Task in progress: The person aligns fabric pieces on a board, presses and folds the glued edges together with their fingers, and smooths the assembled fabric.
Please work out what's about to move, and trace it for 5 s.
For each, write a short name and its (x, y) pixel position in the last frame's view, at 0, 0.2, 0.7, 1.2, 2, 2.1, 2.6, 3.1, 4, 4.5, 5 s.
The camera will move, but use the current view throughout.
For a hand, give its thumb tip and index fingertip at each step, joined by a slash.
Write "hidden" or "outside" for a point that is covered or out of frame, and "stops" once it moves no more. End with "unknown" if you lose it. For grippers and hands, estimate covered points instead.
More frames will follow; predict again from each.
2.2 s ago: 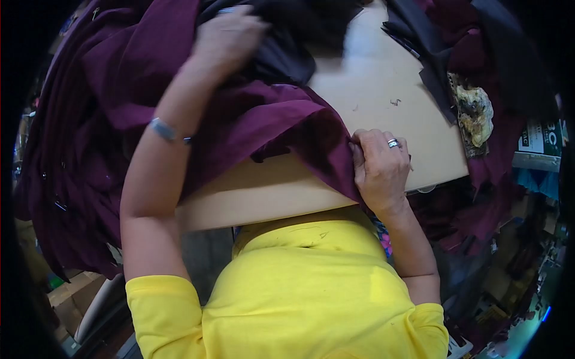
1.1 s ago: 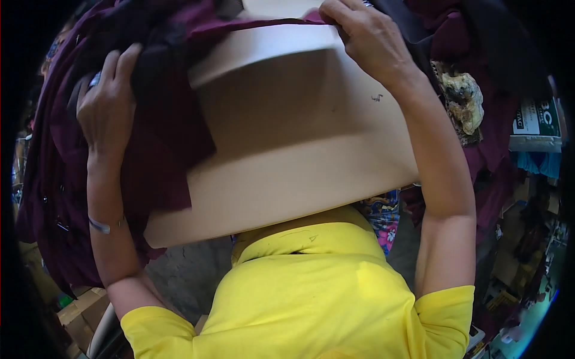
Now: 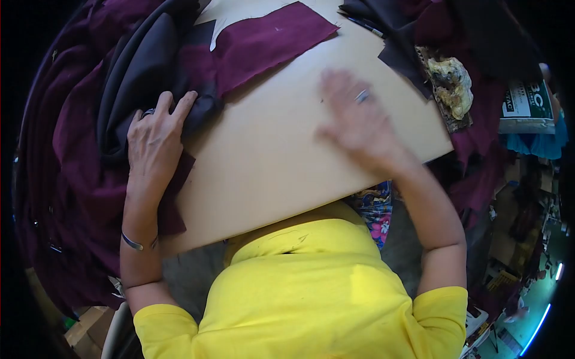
maroon and black fabric garment: (175, 67) (174, 66) (166, 56) (161, 56) (157, 62) (157, 58) (170, 61) (191, 102) (211, 78) stops
left hand: (162, 128)/(190, 90) (163, 125)/(189, 88) (156, 106)/(179, 72) (160, 100)/(180, 72) (159, 101)/(180, 71) (159, 102)/(181, 72) (166, 118)/(203, 86) (231, 190)/(226, 137) (257, 119)/(293, 93) stops
right hand: (316, 130)/(324, 77) (284, 148)/(291, 88) (268, 141)/(267, 83) (242, 220)/(223, 163) (190, 207)/(166, 164) (206, 266)/(171, 234) (319, 73)/(291, 45) (358, 76)/(337, 48) (432, 175)/(433, 163) (395, 174)/(405, 149) (404, 179)/(418, 157)

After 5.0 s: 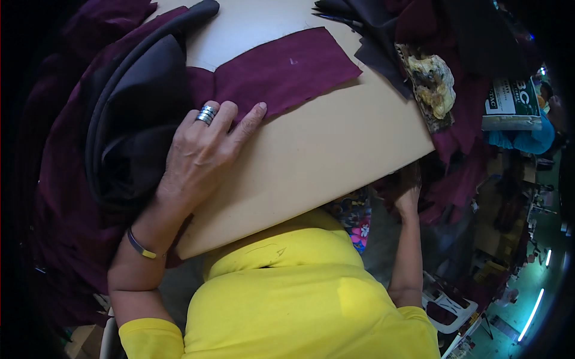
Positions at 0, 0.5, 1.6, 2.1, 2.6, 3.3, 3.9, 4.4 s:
maroon and black fabric garment: (171, 90) (170, 90) (170, 91) (173, 92) (172, 93) (167, 95) (171, 102) (171, 103)
left hand: (222, 131)/(264, 100) (224, 131)/(265, 104) (232, 130)/(265, 104) (231, 132)/(264, 106) (228, 131)/(269, 104) (205, 147)/(234, 119) (210, 153)/(234, 120) (210, 150)/(242, 117)
right hand: (383, 181)/(397, 158) (374, 171)/(387, 147) (366, 109)/(352, 78) (350, 112)/(348, 85) (366, 109)/(342, 81) (345, 114)/(315, 85) (328, 126)/(301, 104) (363, 107)/(347, 89)

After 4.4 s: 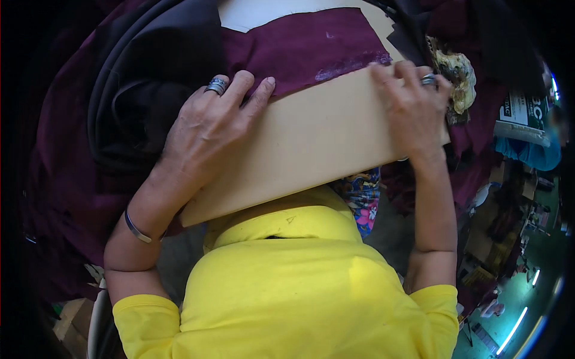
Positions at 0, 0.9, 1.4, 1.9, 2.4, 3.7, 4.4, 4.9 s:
maroon and black fabric garment: (198, 52) (225, 22) (220, 26) (221, 27) (215, 33) (217, 39) (216, 51) (215, 48)
left hand: (233, 106)/(274, 75) (251, 74)/(297, 51) (254, 74)/(294, 51) (258, 79)/(289, 57) (256, 78)/(302, 58) (235, 95)/(260, 73) (229, 106)/(245, 86) (228, 108)/(241, 86)
right hand: (393, 88)/(379, 68) (386, 162)/(404, 138) (381, 157)/(397, 133) (419, 177)/(423, 164) (367, 90)/(343, 54) (346, 81)/(321, 50) (308, 100)/(279, 74) (298, 107)/(271, 86)

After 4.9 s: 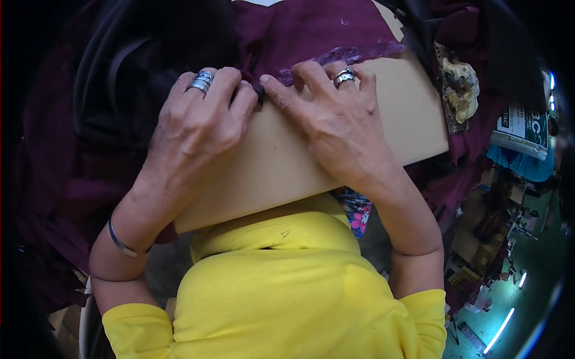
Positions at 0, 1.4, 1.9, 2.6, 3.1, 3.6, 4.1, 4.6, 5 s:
maroon and black fabric garment: (211, 38) hidden (167, 32) (188, 73) (189, 37) (118, 64) (145, 5) (172, 50) (177, 51)
left hand: (222, 108)/(239, 83) (167, 71)/(183, 63) unknown

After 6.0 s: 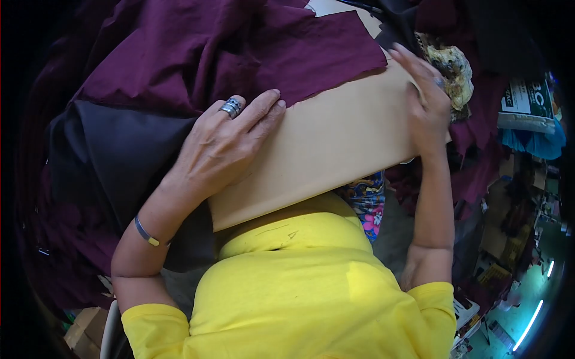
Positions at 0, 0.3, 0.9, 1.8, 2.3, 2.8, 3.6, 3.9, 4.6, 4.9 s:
maroon and black fabric garment: (184, 99) (196, 92) stops
left hand: (246, 127)/(278, 102) (241, 123)/(282, 98) (237, 124)/(281, 97) (248, 121)/(282, 98) (250, 120)/(281, 98) (250, 120)/(279, 98) (245, 128)/(272, 104) (243, 129)/(265, 108) (238, 134)/(253, 119) (239, 131)/(252, 118)
right hand: (408, 80)/(396, 48) (418, 170)/(429, 153) (387, 165)/(401, 139) (406, 98)/(391, 63) (381, 89)/(377, 65) (394, 86)/(382, 62) (377, 96)/(340, 66) (335, 114)/(316, 80) (311, 126)/(295, 98) (396, 95)/(370, 70)

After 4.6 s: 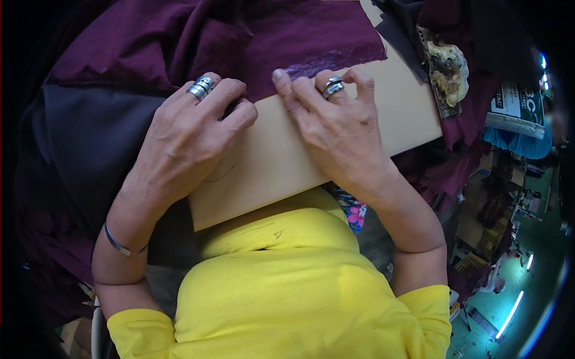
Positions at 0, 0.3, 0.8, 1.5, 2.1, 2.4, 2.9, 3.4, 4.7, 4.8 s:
maroon and black fabric garment: (169, 74) (171, 70) (175, 60) (173, 63) (169, 70) (166, 73) (164, 73) (164, 78) (144, 69) (127, 67)
left hand: (222, 121)/(240, 103) (223, 118)/(239, 102) (225, 108)/(245, 95) (224, 111)/(245, 96) (224, 117)/(240, 101) (227, 118)/(240, 102) (207, 116)/(223, 104) (207, 125)/(220, 111) (208, 130)/(221, 121) (216, 117)/(229, 103)
right hand: (305, 113)/(289, 82) (398, 87)/(375, 58) (389, 163)/(393, 142) (393, 166)/(393, 152) (328, 110)/(295, 70) (300, 108)/(301, 75) (311, 103)/(288, 69) (272, 123)/(256, 91) (349, 97)/(322, 67) (366, 84)/(339, 60)

